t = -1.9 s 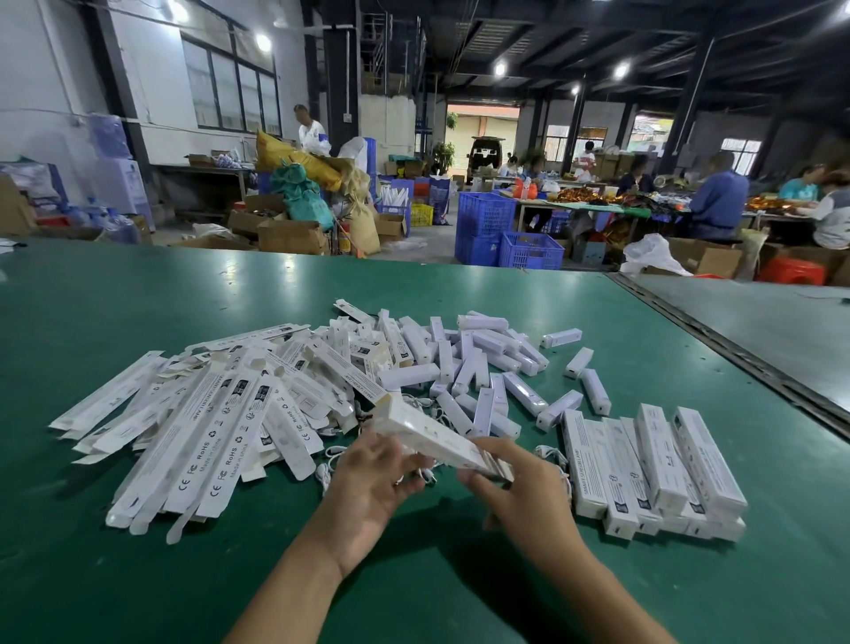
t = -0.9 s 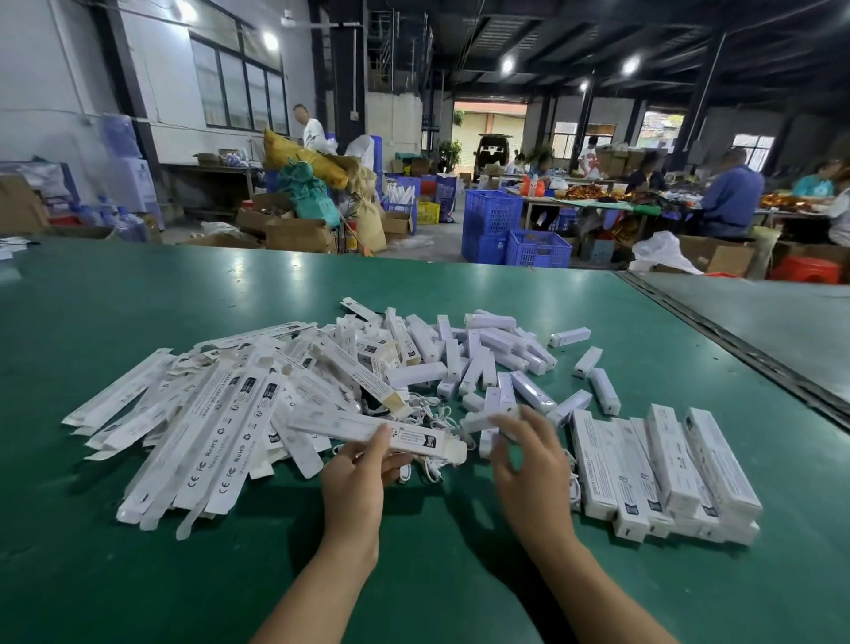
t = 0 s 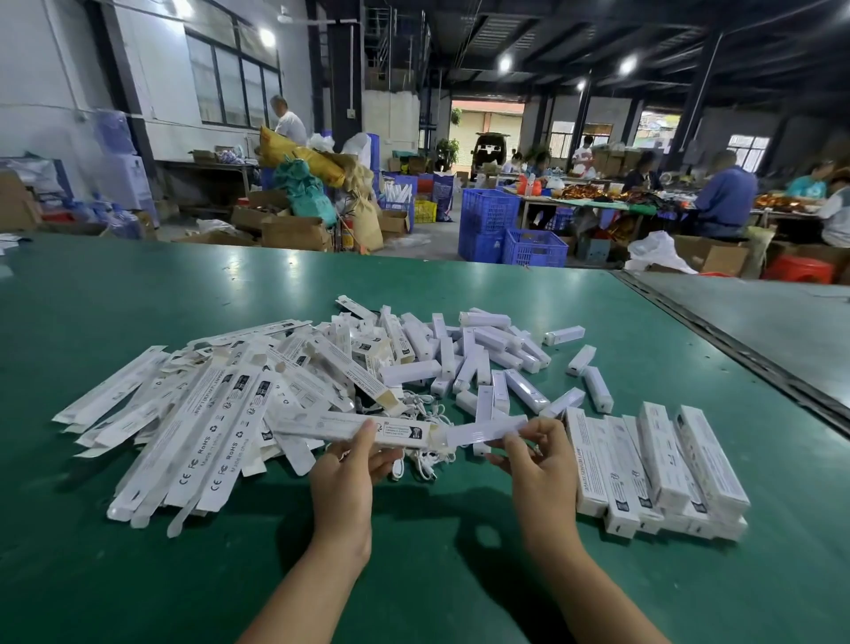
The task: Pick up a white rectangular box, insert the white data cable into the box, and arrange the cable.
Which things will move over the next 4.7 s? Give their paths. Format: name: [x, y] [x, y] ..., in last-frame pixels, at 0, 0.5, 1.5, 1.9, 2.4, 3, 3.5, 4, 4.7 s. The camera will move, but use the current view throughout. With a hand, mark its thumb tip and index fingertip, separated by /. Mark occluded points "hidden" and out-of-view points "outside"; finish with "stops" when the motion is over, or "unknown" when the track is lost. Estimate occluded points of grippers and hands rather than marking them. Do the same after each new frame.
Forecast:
white rectangular carton: [359, 429] [347, 424] [375, 425] [389, 429] [334, 428] [335, 429] [338, 430] [341, 430] [366, 430]
small white light bar: [485, 430] [467, 428] hidden hidden hidden hidden hidden hidden hidden
coiled white data cable: hidden hidden hidden hidden [426, 464] [427, 484] [422, 505] [436, 477] [454, 446]
left hand: [368, 425]/[379, 426] [363, 421]/[366, 423] [393, 429]/[392, 418] [413, 434]/[416, 426] [351, 418]/[352, 426] [351, 419]/[353, 426] [356, 418]/[356, 431] [360, 420]/[359, 428] [388, 428]/[385, 426]
right hand: [507, 436]/[517, 434] [490, 436]/[506, 430] [456, 454]/[454, 447] [445, 490]/[434, 469] [416, 481]/[435, 467] [430, 493]/[440, 499] [400, 530]/[404, 473] [428, 498]/[433, 462] [448, 463]/[458, 442]

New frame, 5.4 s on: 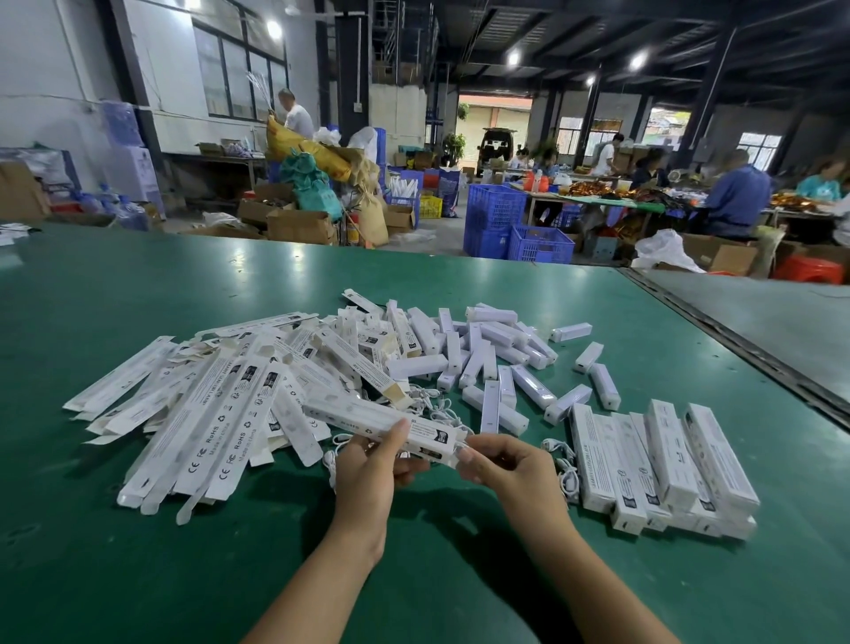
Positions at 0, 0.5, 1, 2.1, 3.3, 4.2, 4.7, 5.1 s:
white rectangular carton: [385, 426] [388, 426] [392, 425] [403, 425] [425, 405] [442, 425] stops
left hand: [404, 422]/[405, 422] [407, 425]/[410, 420] [412, 425]/[416, 422] [421, 429]/[419, 426] [442, 447]/[445, 418] [433, 444]/[456, 434] [437, 440]/[458, 429] [438, 437]/[456, 426]
right hand: [458, 454]/[462, 448] [461, 448]/[461, 444] [471, 446]/[467, 451] [461, 455]/[475, 471] [461, 472]/[447, 459] [448, 461]/[450, 437] [454, 462]/[450, 443] [454, 464]/[450, 451]

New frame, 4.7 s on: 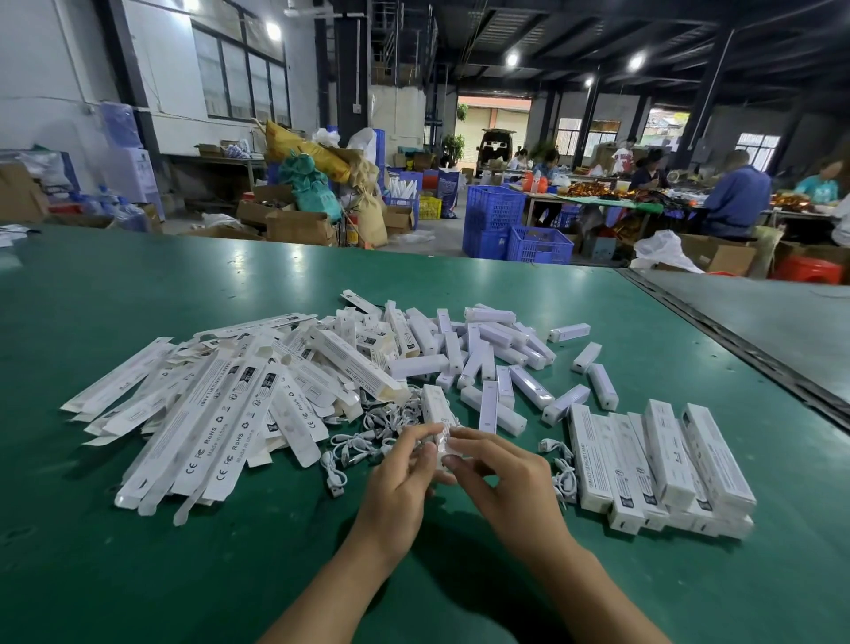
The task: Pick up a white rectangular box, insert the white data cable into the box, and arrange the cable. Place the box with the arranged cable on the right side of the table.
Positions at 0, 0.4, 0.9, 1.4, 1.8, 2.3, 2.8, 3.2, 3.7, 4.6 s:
white rectangular carton: [440, 422] [439, 419] [440, 421] [442, 424] [443, 426] [458, 430] [461, 414] [506, 373] [612, 421] [635, 448]
white rectangular carton: [244, 432] [244, 432] [244, 432] [244, 432] [244, 432] [244, 432] [244, 432] [244, 432] [244, 432] [288, 403]
left hand: [434, 440]/[455, 429] [436, 437]/[453, 426] [444, 449]/[452, 438] [438, 447]/[453, 443] [437, 441]/[454, 447] [472, 463]/[463, 442] [469, 464]/[450, 425] [430, 449]/[423, 438] [391, 454]/[352, 418] [322, 445]/[293, 435]
right hand: [452, 462]/[448, 444] [452, 464]/[447, 451] [449, 462]/[446, 451] [443, 468]/[444, 462] [439, 467]/[444, 463] [472, 440]/[472, 420] [453, 458]/[446, 441] [496, 434]/[489, 410] [625, 409]/[589, 413] [561, 414]/[541, 408]

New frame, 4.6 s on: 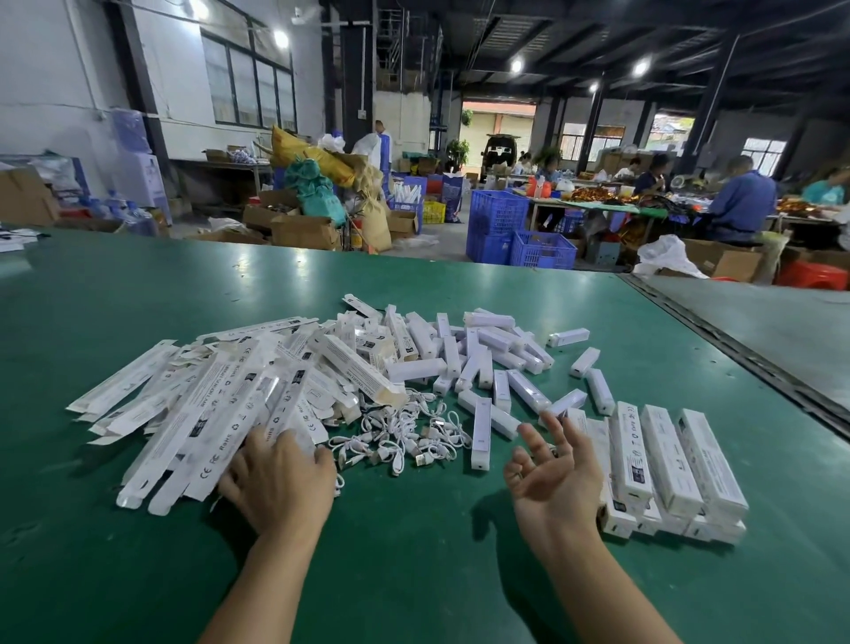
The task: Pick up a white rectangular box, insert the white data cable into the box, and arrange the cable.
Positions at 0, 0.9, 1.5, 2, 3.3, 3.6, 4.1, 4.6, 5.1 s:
white rectangular carton: [286, 405] [410, 393] [379, 454] [408, 418] [435, 418] [421, 407] [414, 402] [421, 411] [419, 412]
left hand: [320, 447]/[291, 436] [421, 435]/[406, 406] [355, 410]/[380, 406] [405, 434]/[398, 404] [442, 461]/[445, 416] [443, 456]/[445, 415] [438, 446]/[441, 406] [429, 441]/[450, 416] [436, 446]/[441, 423]
right hand: [554, 418]/[535, 412] [430, 462]/[425, 440] [418, 494]/[405, 478] [443, 459]/[437, 444] [453, 456]/[444, 426] [448, 461]/[445, 453] [456, 494]/[435, 469] [440, 475]/[428, 458] [444, 471]/[437, 450]

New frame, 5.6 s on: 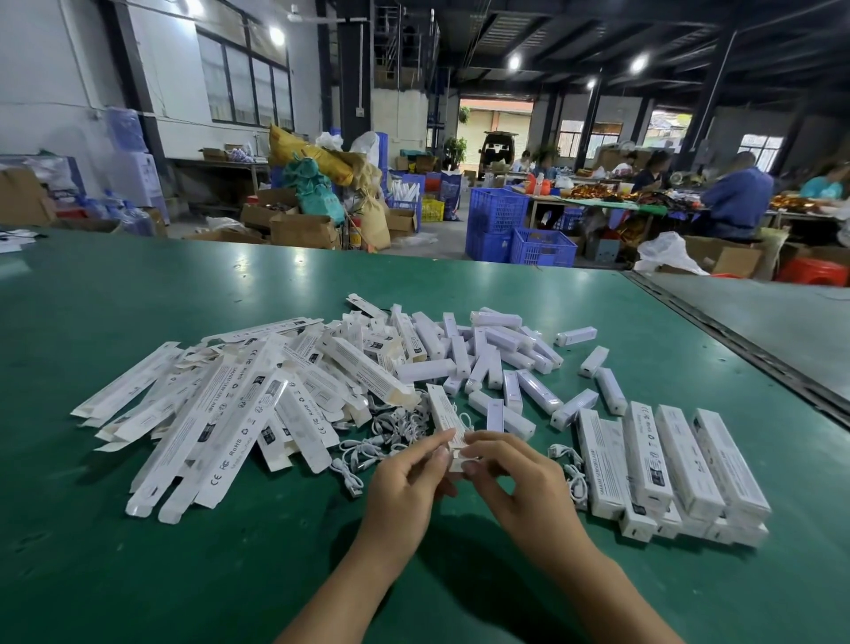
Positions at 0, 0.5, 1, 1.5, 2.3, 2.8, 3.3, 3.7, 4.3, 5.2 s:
white rectangular carton: [446, 422] [449, 423] [476, 411] [464, 435] [380, 424] [362, 423] [348, 423] [354, 422] [386, 427] [392, 430]
small white light bar: [494, 425] [494, 425] [494, 425] [494, 425] [506, 424] [510, 408] [475, 437] [477, 442] [476, 437] hidden
left hand: [444, 449]/[460, 428] [468, 461]/[471, 438] [462, 466]/[479, 446] [427, 459]/[448, 418] [391, 417]/[403, 424] [371, 413]/[382, 424] [363, 413]/[376, 418] [373, 413]/[384, 420] [408, 425]/[415, 422] [412, 428]/[421, 430]
right hand: [471, 465]/[463, 453] [469, 464]/[473, 451] [482, 452]/[478, 428] [482, 462]/[482, 430] [468, 475]/[482, 439] [515, 437]/[507, 412] [502, 458]/[486, 438] [510, 463]/[488, 445] [501, 442]/[505, 436] [513, 424]/[490, 429]

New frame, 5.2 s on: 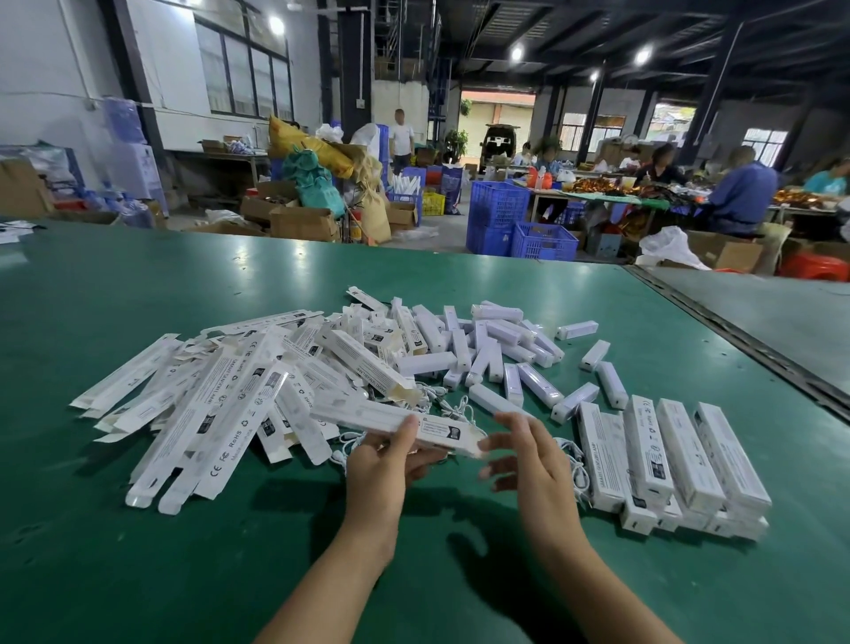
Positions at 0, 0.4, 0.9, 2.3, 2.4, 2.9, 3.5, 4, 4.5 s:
coiled white data cable: [578, 477] [580, 474] [519, 457] [456, 501] [455, 501] [457, 501] [460, 502] [482, 445] [471, 454]
left hand: [413, 420]/[422, 423] [407, 421]/[413, 423] [403, 418]/[406, 428] [392, 412]/[398, 418] [392, 412]/[399, 416] [393, 415]/[397, 427] [397, 416]/[400, 422] [401, 419]/[405, 422] [409, 421]/[415, 422]
right hand: [514, 416]/[491, 421] [489, 454]/[501, 439] [516, 477]/[502, 431] [438, 526]/[439, 488] [439, 528]/[435, 466] [445, 524]/[439, 482] [448, 514]/[442, 479] [475, 455]/[477, 433] [469, 458]/[469, 455]

